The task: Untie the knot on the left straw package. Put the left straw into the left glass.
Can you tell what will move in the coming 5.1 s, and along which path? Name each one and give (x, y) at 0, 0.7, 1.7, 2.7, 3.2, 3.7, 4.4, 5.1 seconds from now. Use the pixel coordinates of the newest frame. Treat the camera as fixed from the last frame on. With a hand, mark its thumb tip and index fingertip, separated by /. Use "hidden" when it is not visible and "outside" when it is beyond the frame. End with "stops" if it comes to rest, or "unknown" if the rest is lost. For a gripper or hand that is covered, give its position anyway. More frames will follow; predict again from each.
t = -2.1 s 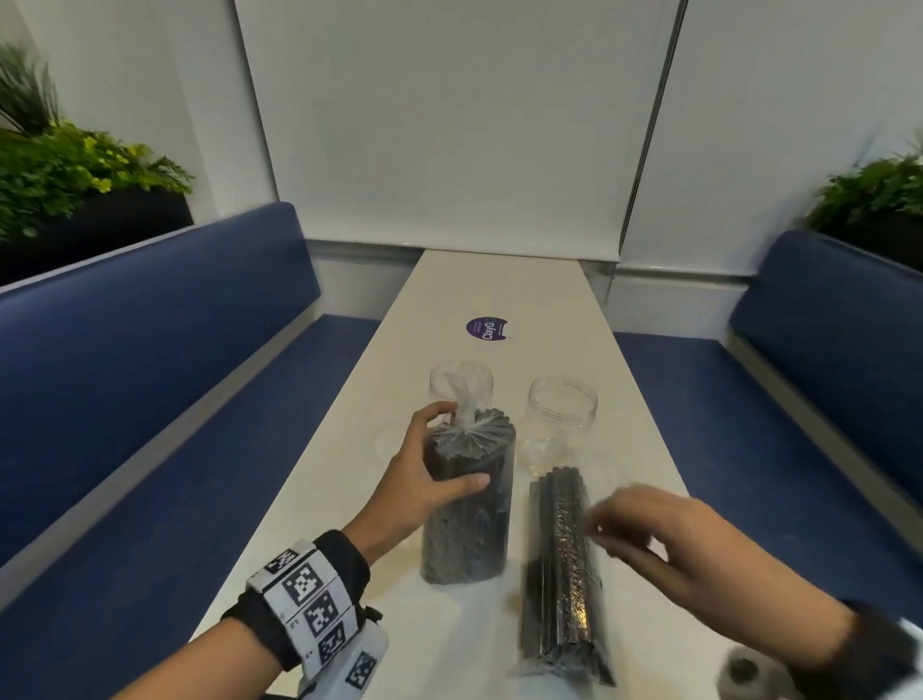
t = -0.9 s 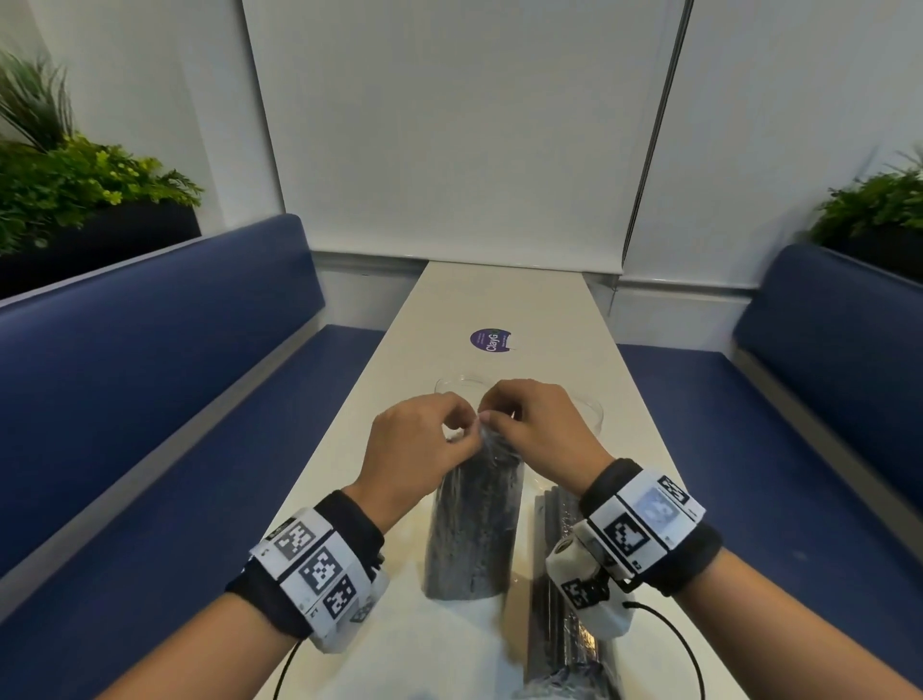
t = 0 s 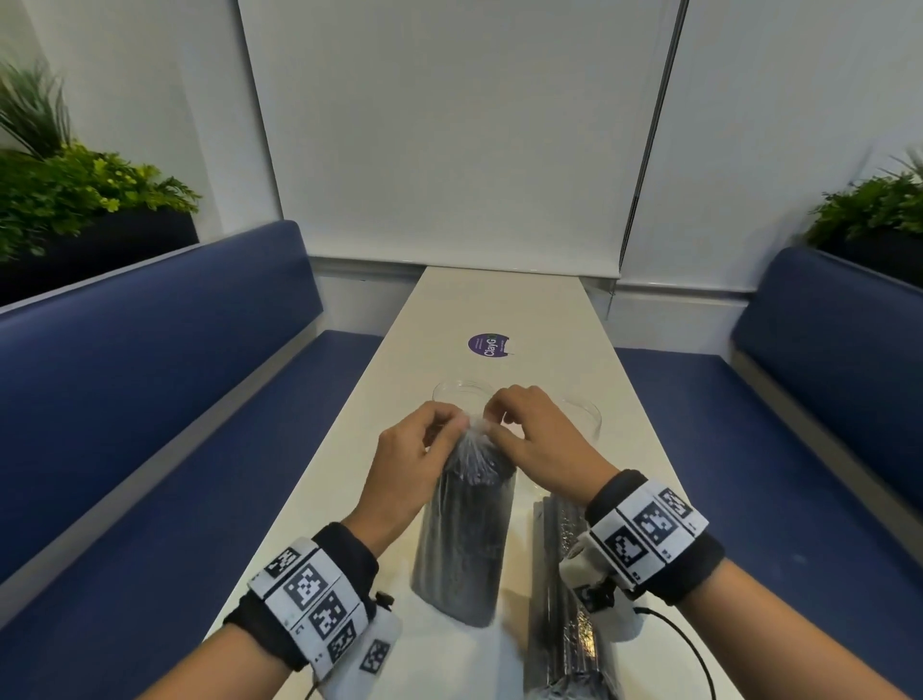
bundle of thin black straws: (466, 531) (465, 518) (447, 511) (456, 517) (460, 517) (452, 513) (465, 513) (465, 512)
clear plastic bag: (466, 522) (465, 508) (447, 501) (456, 511) (460, 509) (452, 508) (465, 520) (463, 536)
left hand: (463, 419)/(465, 420) (458, 409)/(458, 407) (454, 453)/(356, 379) (479, 529)/(450, 458) (483, 502)/(459, 438) (478, 488)/(431, 403) (481, 544)/(440, 446) (478, 552)/(461, 476)
right hand: (481, 418)/(483, 420) (474, 415)/(472, 417) (431, 501)/(460, 412) (435, 516)/(460, 463) (461, 530)/(489, 422) (437, 528)/(460, 475) (441, 527)/(466, 468) (444, 539)/(467, 499)

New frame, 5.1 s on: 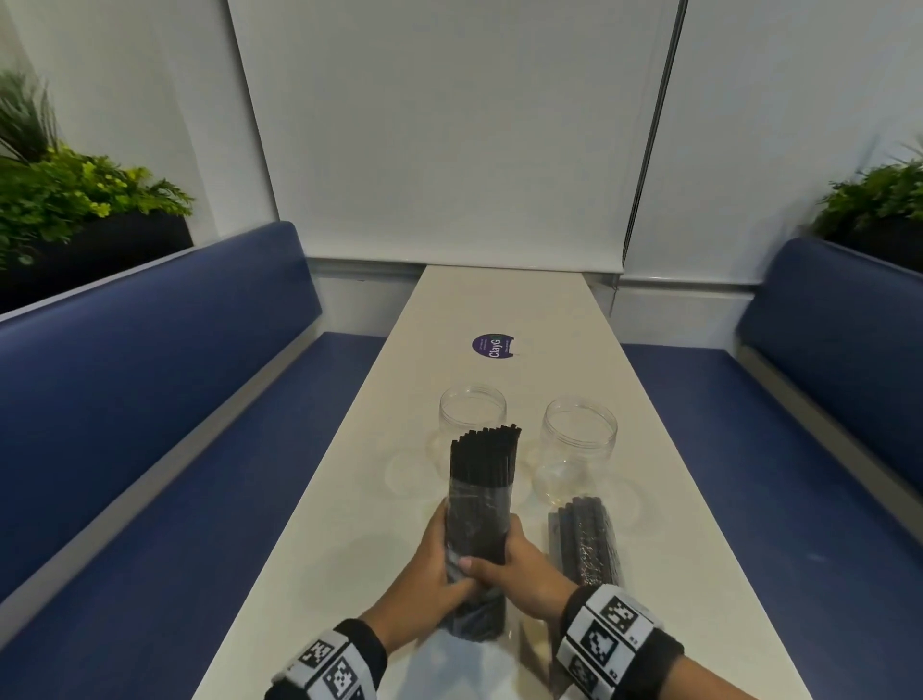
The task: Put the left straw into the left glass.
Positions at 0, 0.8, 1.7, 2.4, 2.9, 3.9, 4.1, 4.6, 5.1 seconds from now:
bundle of thin black straws: (480, 530) (463, 362) (458, 353) (462, 375) (451, 358) (459, 328) (470, 343) (467, 407) (467, 407)
clear plastic bag: (479, 556) (462, 349) (456, 337) (458, 348) (446, 337) (459, 305) (470, 318) (460, 328) (471, 309)
left hand: (496, 573)/(474, 491) (464, 380)/(460, 347) (459, 349)/(447, 312) (457, 331)/(448, 315) (441, 320)/(428, 301) (460, 272)/(452, 256) (470, 287)/(459, 273) (454, 277)/(459, 277) (476, 344)/(428, 282)
right hand: (459, 558)/(481, 514) (506, 319)/(465, 361) (498, 313)/(470, 361) (480, 320)/(473, 337) (452, 367)/(450, 320) (453, 326)/(472, 280) (461, 341)/(483, 298) (471, 319)/(472, 310) (497, 319)/(482, 310)

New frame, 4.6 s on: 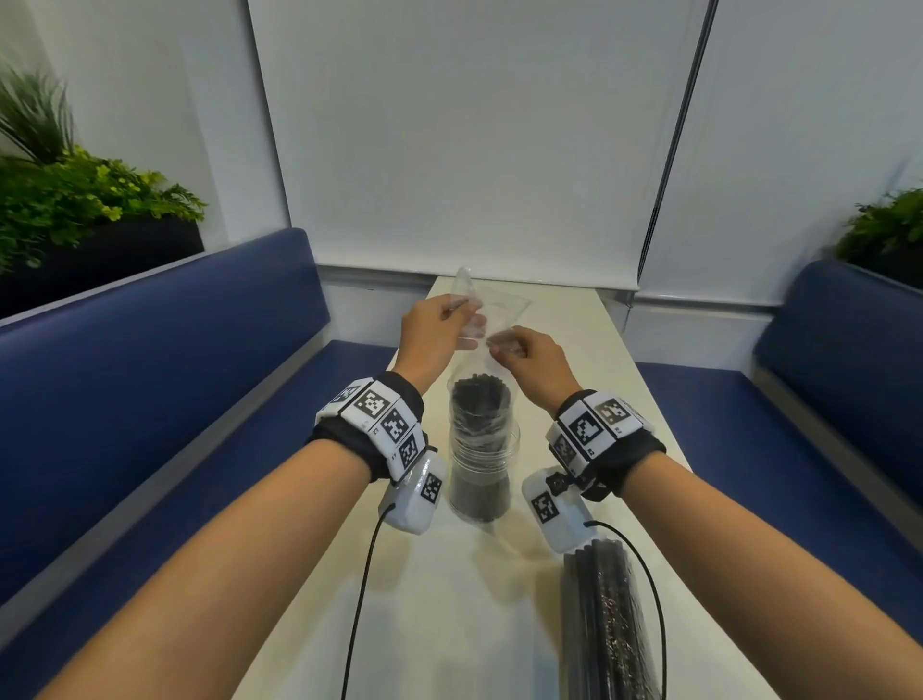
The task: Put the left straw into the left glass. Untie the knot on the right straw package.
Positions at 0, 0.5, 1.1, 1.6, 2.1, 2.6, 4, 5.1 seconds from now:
bundle of thin black straws: (480, 447) (480, 447) (480, 447) (480, 447) (480, 447) (476, 426) (488, 437) (488, 437)
clear plastic bag: (482, 361) (494, 340) (451, 406) (455, 576) (462, 580) (462, 580) (462, 580) hidden
plastic-wrapped pack of thick black straws: (606, 626) (606, 626) (606, 626) (606, 626) (606, 626) (606, 626) (608, 656) outside
left hand: (473, 301)/(478, 300) (495, 373)/(444, 304) (427, 337)/(418, 304) (441, 552)/(423, 491) (445, 500)/(411, 508) (485, 453)/(463, 380) (490, 586)/(508, 582) (629, 534)/(629, 497)
right hand: (489, 345)/(490, 335) (517, 345)/(502, 336) (469, 400)/(469, 353) (473, 538)/(470, 498) (500, 477)/(549, 409) (465, 432)/(507, 370) (564, 569)/(598, 521) (599, 646)/(639, 528)

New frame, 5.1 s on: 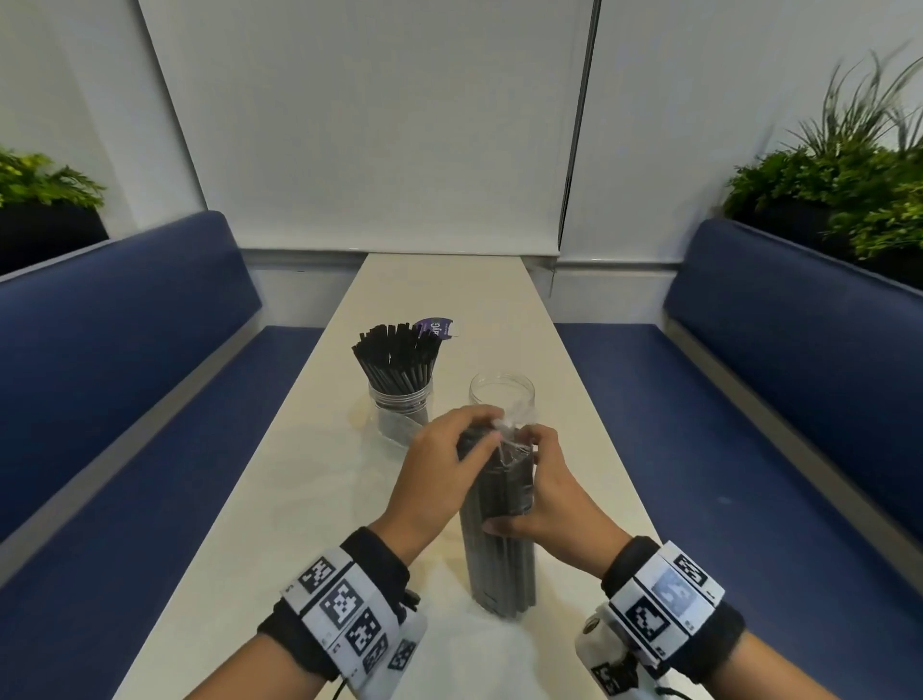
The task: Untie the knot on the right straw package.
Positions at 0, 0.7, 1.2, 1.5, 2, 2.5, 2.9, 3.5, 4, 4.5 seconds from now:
left hand: (496, 431)/(498, 404) (505, 424)/(503, 418) (479, 426)/(481, 426) (495, 426)/(487, 423) (472, 412)/(475, 413) (486, 428)/(479, 421) (480, 426)/(483, 427) (477, 428)/(471, 423) (470, 422)/(470, 425) (485, 429)/(482, 424)
right hand: (479, 521)/(509, 429) (510, 413)/(502, 415) (501, 410)/(497, 420) (499, 407)/(499, 423) (491, 406)/(487, 415) (491, 411)/(485, 415) (492, 403)/(495, 420) (493, 413)/(501, 432) (495, 407)/(500, 420) (492, 404)/(495, 423)

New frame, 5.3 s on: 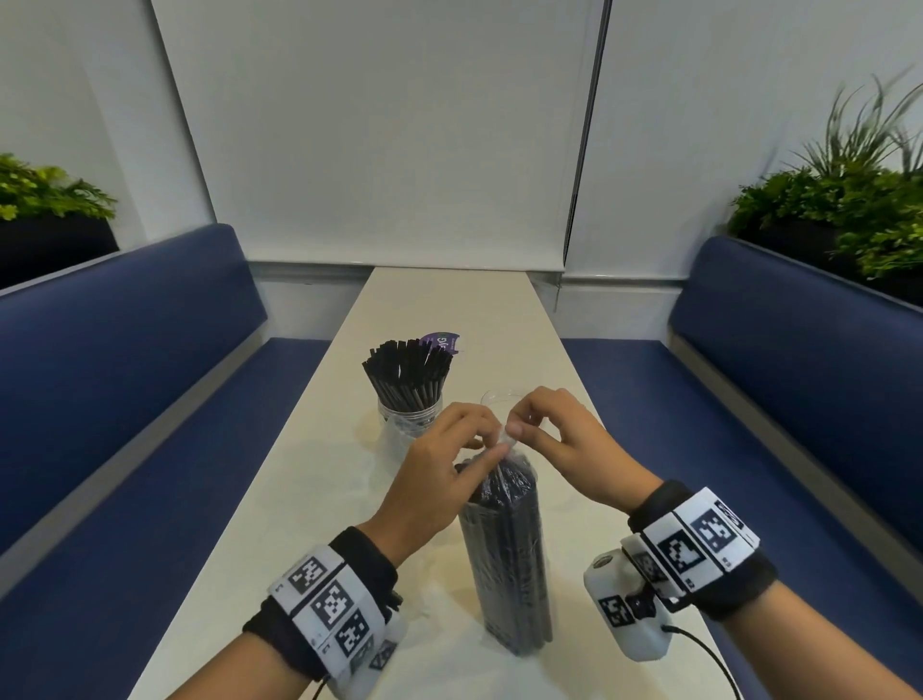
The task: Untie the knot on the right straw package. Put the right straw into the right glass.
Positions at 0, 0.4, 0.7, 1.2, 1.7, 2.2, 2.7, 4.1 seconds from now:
plastic-wrapped pack of thick black straws: (506, 554) (503, 549) (506, 549) (505, 553) (516, 534) stops
left hand: (504, 446)/(498, 447) (496, 435)/(496, 438) (509, 445)/(498, 437) (459, 419)/(469, 417) (545, 514)/(506, 414) (548, 526)/(517, 445) (528, 562)/(505, 457) (542, 524)/(495, 443)
right hand: (508, 423)/(509, 431) (515, 441)/(509, 435) (518, 430)/(517, 436) (510, 443)/(512, 438) (532, 417)/(524, 431) (511, 536)/(538, 432) (517, 526)/(551, 430) (516, 537)/(535, 444)

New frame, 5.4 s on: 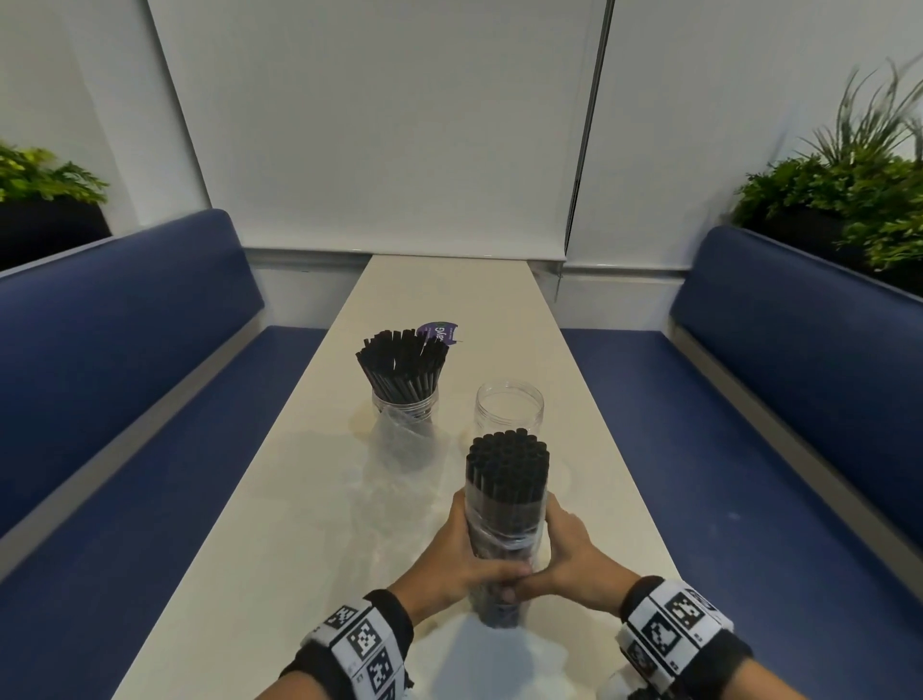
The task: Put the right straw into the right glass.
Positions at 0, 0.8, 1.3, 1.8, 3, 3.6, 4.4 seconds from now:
plastic-wrapped pack of thick black straws: (505, 525) (537, 422) (543, 340) (518, 346) (519, 364) (511, 369) (498, 377)
left hand: (534, 572)/(500, 482) (507, 431)/(520, 369) (530, 383)/(532, 298) (524, 328)/(516, 292) (547, 331)/(530, 294) (492, 292)/(503, 289) (496, 304)/(486, 311)
right hand: (494, 597)/(506, 484) (541, 371)/(560, 386) (549, 339)/(539, 366) (561, 293)/(530, 363) (539, 322)/(548, 313) (502, 320)/(499, 303) (496, 313)/(509, 286)

